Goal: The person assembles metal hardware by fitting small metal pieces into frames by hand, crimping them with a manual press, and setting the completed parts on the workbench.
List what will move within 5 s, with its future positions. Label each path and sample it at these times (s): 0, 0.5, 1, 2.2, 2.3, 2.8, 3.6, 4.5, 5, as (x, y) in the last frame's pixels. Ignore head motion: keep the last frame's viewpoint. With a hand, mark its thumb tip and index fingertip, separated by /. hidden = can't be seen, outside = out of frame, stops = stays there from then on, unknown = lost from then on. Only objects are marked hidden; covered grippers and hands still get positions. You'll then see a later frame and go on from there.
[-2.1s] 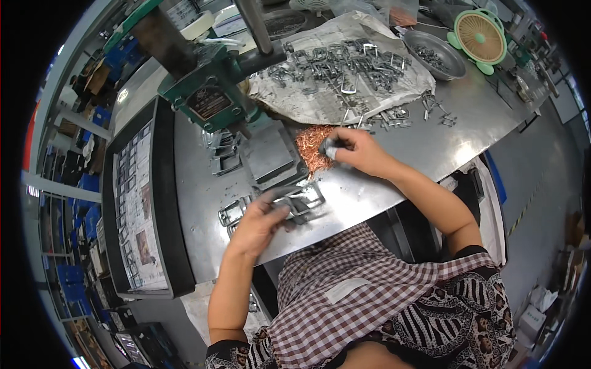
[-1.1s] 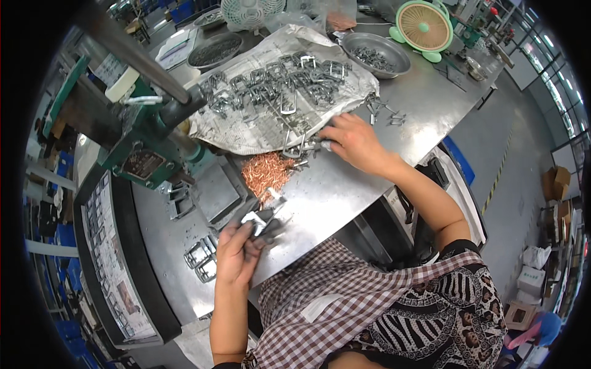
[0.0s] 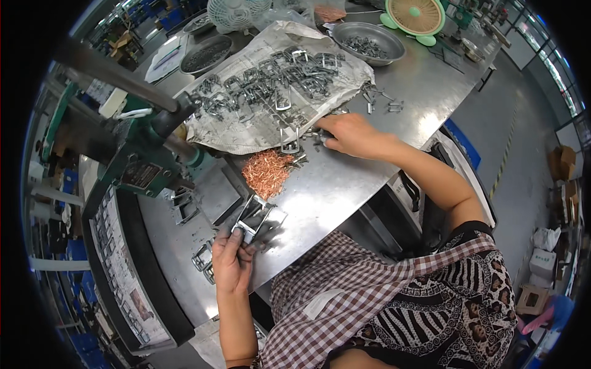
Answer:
metal buckle frame: (255, 219) (278, 210) (287, 221) (288, 222) (288, 220) (291, 221) (262, 216) (258, 215) (252, 215)
thin rectangular metal loop: (290, 139) (290, 139) (290, 139) (290, 139) (290, 139) (290, 139) (289, 137) (268, 213) hidden
left hand: (236, 229)/(241, 213) (261, 220)/(267, 202) (262, 217)/(283, 212) (265, 213)/(283, 215) (266, 212)/(283, 213) (263, 212)/(286, 214) (259, 221)/(259, 208) (262, 214)/(245, 190) (264, 213)/(242, 192)
right hand: (327, 143)/(319, 127) (348, 160)/(333, 148) (307, 220)/(283, 207) (307, 220)/(281, 209) (308, 221)/(280, 210) (315, 219)/(284, 207) (299, 137)/(290, 119) (284, 223)/(256, 201) (278, 216)/(253, 204)

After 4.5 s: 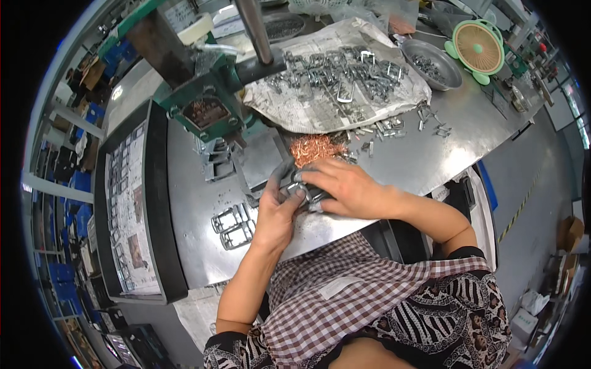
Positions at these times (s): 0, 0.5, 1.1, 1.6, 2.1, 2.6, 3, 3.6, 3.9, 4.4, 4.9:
metal buckle frame: (300, 191) (295, 190) (316, 208) (262, 201) (270, 199) (265, 188) (266, 171) hidden hidden hidden hidden
left hand: (305, 192)/(292, 164) (308, 191)/(290, 165) (313, 199)/(319, 200) (256, 187)/(271, 192) (262, 183)/(261, 161) (263, 184)/(248, 163) (262, 178)/(261, 150) (260, 165)/(272, 138) (255, 168)/(275, 140) (260, 174)/(278, 144) (252, 171)/(272, 144)
right hand: (323, 206)/(305, 177) (319, 198)/(300, 179) (324, 227)/(295, 191) (328, 157)/(322, 151) (288, 195)/(290, 183) (291, 194)/(288, 181) (302, 169)/(293, 159) (320, 146)/(314, 137) (292, 133)/(289, 124) (314, 140)/(313, 131) (327, 143)/(313, 136)

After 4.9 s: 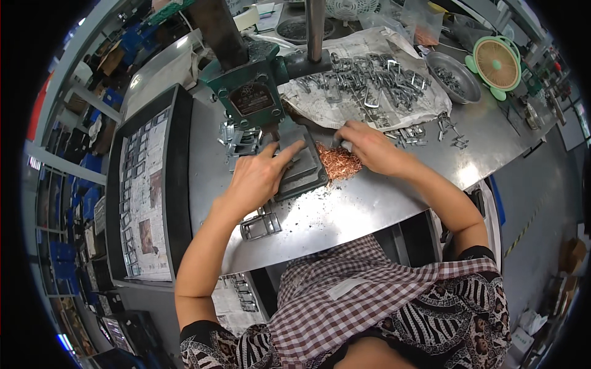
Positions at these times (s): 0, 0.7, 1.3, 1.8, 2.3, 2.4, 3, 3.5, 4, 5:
metal buckle frame: hidden (281, 160) (277, 168) (275, 146) (280, 146) (279, 154) (300, 190) (323, 187) (304, 185) (234, 184)
press lever with red knob: (315, 28) (315, 28) (315, 28) (319, 4) (347, 24) (302, 21) stops
small metal buckle prong: hidden hidden hidden hidden hidden hidden (404, 169) (377, 169) (313, 183) hidden
left hand: (278, 166)/(301, 141) (291, 166)/(278, 155) (284, 168)/(275, 153) (283, 148)/(266, 135) (284, 152)/(267, 134) (285, 160)/(271, 143) (273, 189)/(292, 175) (323, 191)/(319, 181) (314, 198)/(296, 183) (235, 172)/(234, 174)
right hand: (352, 145)/(340, 137) (299, 153)/(294, 145) (295, 162)/(284, 154) (402, 1)/outside (434, 109)/(351, 63) (403, 17)/outside (414, 175)/(410, 166) (385, 176)/(375, 159) (331, 193)/(321, 180) (342, 172)/(333, 153)

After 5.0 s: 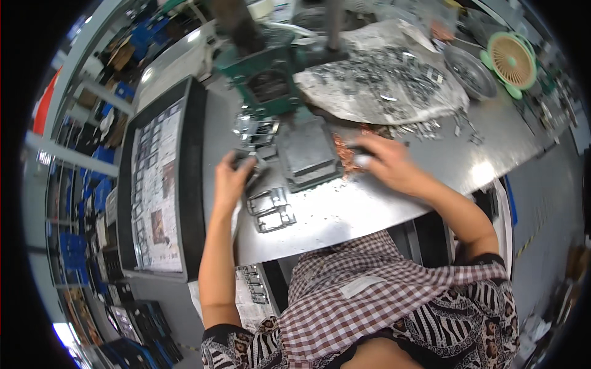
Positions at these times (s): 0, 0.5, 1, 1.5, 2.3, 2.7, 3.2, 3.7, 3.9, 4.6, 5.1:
metal buckle frame: (251, 171) (266, 182) stops
metal buckle frame: (265, 152) (260, 143) (260, 148) (258, 182) (357, 186) (367, 185) (321, 151) (367, 191) (370, 174) (374, 190) (384, 185)
left hand: (253, 160)/(252, 161) (257, 155)/(252, 147) (252, 156)/(249, 144) (246, 179)/(254, 175) (350, 190)/(356, 174) (351, 185)/(360, 171) (299, 163)/(303, 152) (346, 189)/(355, 177) (358, 175)/(364, 165) (351, 180)/(367, 180) (367, 185)/(377, 180)
right hand: (361, 162)/(352, 144) (361, 131)/(353, 122) (354, 120)/(350, 115) (369, 127)/(363, 128) (368, 185)/(361, 172) (374, 187)/(367, 174) (423, 142)/(420, 132) (428, 152)/(428, 141) (415, 167)/(416, 148) (384, 200)/(375, 179) (392, 196)/(379, 173)

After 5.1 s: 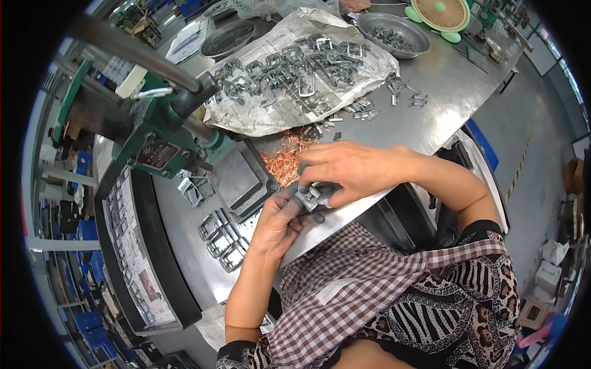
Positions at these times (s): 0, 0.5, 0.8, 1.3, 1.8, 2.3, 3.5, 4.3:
metal buckle frame: (312, 196) (310, 189) (305, 186) (287, 195) (290, 198) (291, 198) (248, 222) (264, 209)
thin rectangular metal loop: (307, 85) (307, 85) (307, 85) (304, 97) (299, 195) hidden hidden hidden
left hand: (297, 199)/(313, 187) (286, 179)/(305, 179) (305, 192)/(309, 181) (280, 203)/(284, 188) (286, 199)/(290, 183) (298, 195)/(278, 168) (238, 205)/(252, 206) (250, 195)/(251, 177)
right hand: (331, 199)/(307, 182) (327, 189)/(305, 170) (322, 175)/(300, 160) (308, 94)/(295, 83) (306, 206)/(280, 181) (312, 202)/(287, 185) (298, 161)/(289, 153) (277, 199)/(274, 185)

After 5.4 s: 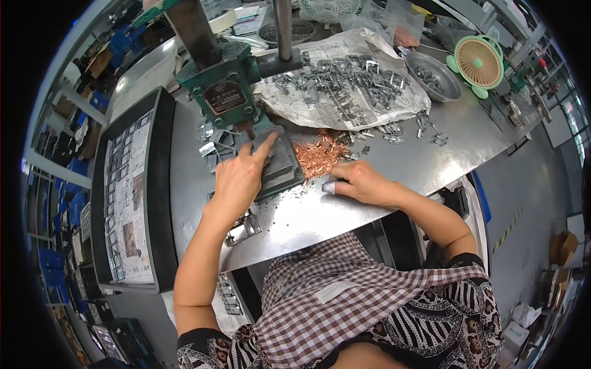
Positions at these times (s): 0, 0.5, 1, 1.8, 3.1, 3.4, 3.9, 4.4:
metal buckle frame: hidden (266, 159) (262, 157) (261, 151) (269, 176) (284, 188) (294, 190) (279, 188)
small metal buckle prong: hidden hidden hidden hidden (438, 143) (405, 171) (336, 178) (288, 184)
left hand: (252, 163)/(270, 132) (260, 165)/(268, 136) (273, 160)/(260, 149) (271, 154)/(256, 141) (260, 172)/(282, 151) (270, 168)/(292, 173) (304, 204)/(295, 191) (290, 198)/(268, 187)
right hand: (332, 190)/(334, 182) (294, 159)/(290, 148) (276, 145)/(271, 133) (293, 143)/(281, 125) (446, 149)/(445, 145) (415, 177)/(416, 168) (356, 184)/(347, 169) (304, 196)/(293, 184)

